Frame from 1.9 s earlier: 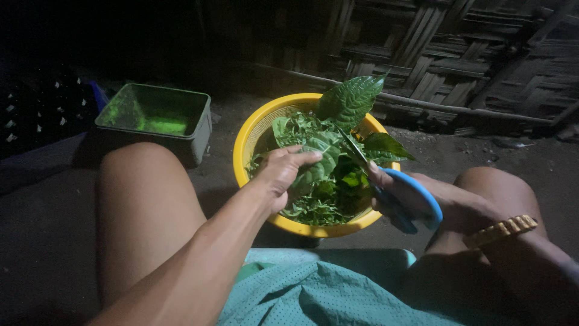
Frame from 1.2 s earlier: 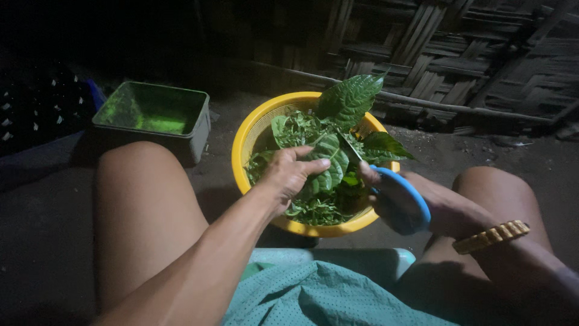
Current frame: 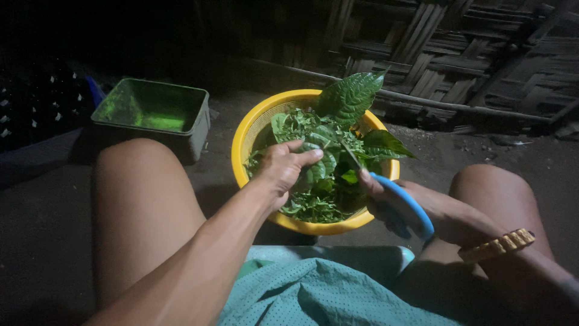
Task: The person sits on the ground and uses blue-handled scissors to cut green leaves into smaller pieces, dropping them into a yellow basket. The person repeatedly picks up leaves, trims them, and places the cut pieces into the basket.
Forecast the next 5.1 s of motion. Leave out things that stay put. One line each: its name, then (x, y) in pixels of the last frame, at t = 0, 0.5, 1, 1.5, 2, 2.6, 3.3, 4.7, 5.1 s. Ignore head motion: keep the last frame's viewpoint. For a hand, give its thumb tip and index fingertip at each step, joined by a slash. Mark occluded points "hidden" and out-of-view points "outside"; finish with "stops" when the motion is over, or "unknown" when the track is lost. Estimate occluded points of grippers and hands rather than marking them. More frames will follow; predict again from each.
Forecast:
blue-handled scissors: (380, 181) (380, 184) (389, 179) (386, 163) (369, 141) (374, 191) (371, 187) (380, 174) (385, 184)
broad green leaf: (318, 156) (320, 156) (324, 170) (327, 175) (322, 155) (310, 155) (308, 159) (321, 163) (319, 147)
left hand: (322, 155)/(319, 148) (323, 157)/(321, 151) (330, 166)/(328, 162) (333, 175)/(331, 168) (318, 153)/(316, 154) (309, 157)/(302, 157) (314, 158)/(305, 156) (325, 172)/(317, 161) (307, 153)/(299, 149)
right hand: (364, 169)/(374, 212) (372, 178)/(377, 212) (379, 182)/(387, 203) (369, 176)/(380, 191) (339, 153)/(343, 162) (358, 187)/(372, 218) (352, 190)/(374, 216) (360, 175)/(377, 205) (377, 177)/(379, 214)

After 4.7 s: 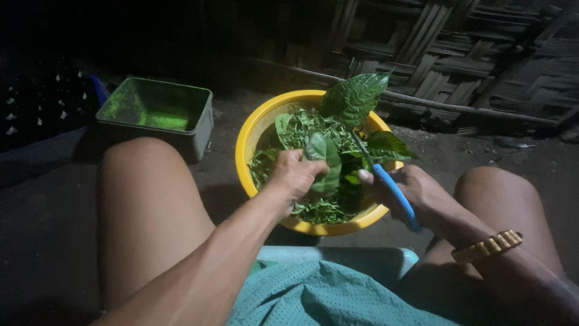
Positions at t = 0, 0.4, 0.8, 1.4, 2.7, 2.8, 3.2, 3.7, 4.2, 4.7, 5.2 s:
blue-handled scissors: (381, 174) (386, 184) (385, 179) (384, 168) (370, 186) (372, 187) (376, 186) (378, 184) (370, 194) (366, 195) (367, 191)
broad green leaf: (322, 162) (321, 146) (326, 150) (328, 166) (315, 162) (316, 160) (318, 164) (319, 163) (312, 163) (313, 162) (314, 157)
left hand: (326, 171)/(318, 161) (308, 152)/(300, 149) (311, 157)/(303, 155) (312, 168)/(307, 164) (317, 160)/(314, 159) (316, 163)/(315, 160) (319, 164)/(315, 162) (317, 161)/(310, 154) (316, 160)/(314, 156) (312, 162)/(307, 159) (309, 156)/(305, 156)
right hand: (361, 174)/(378, 205) (378, 177)/(380, 214) (374, 182)/(386, 209) (370, 174)/(381, 192) (358, 184)/(371, 217) (360, 184)/(373, 218) (360, 187)/(384, 216) (363, 185)/(372, 213) (354, 191)/(376, 224) (353, 200)/(373, 222) (355, 183)/(364, 220)

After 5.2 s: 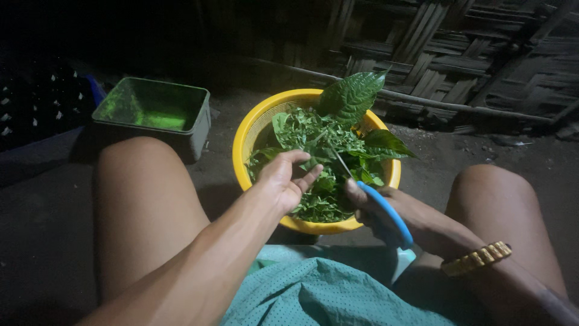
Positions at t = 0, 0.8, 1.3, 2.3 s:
left hand: (307, 154)/(303, 155) (310, 154)/(306, 155) (312, 152)/(308, 154) (297, 148)/(293, 148)

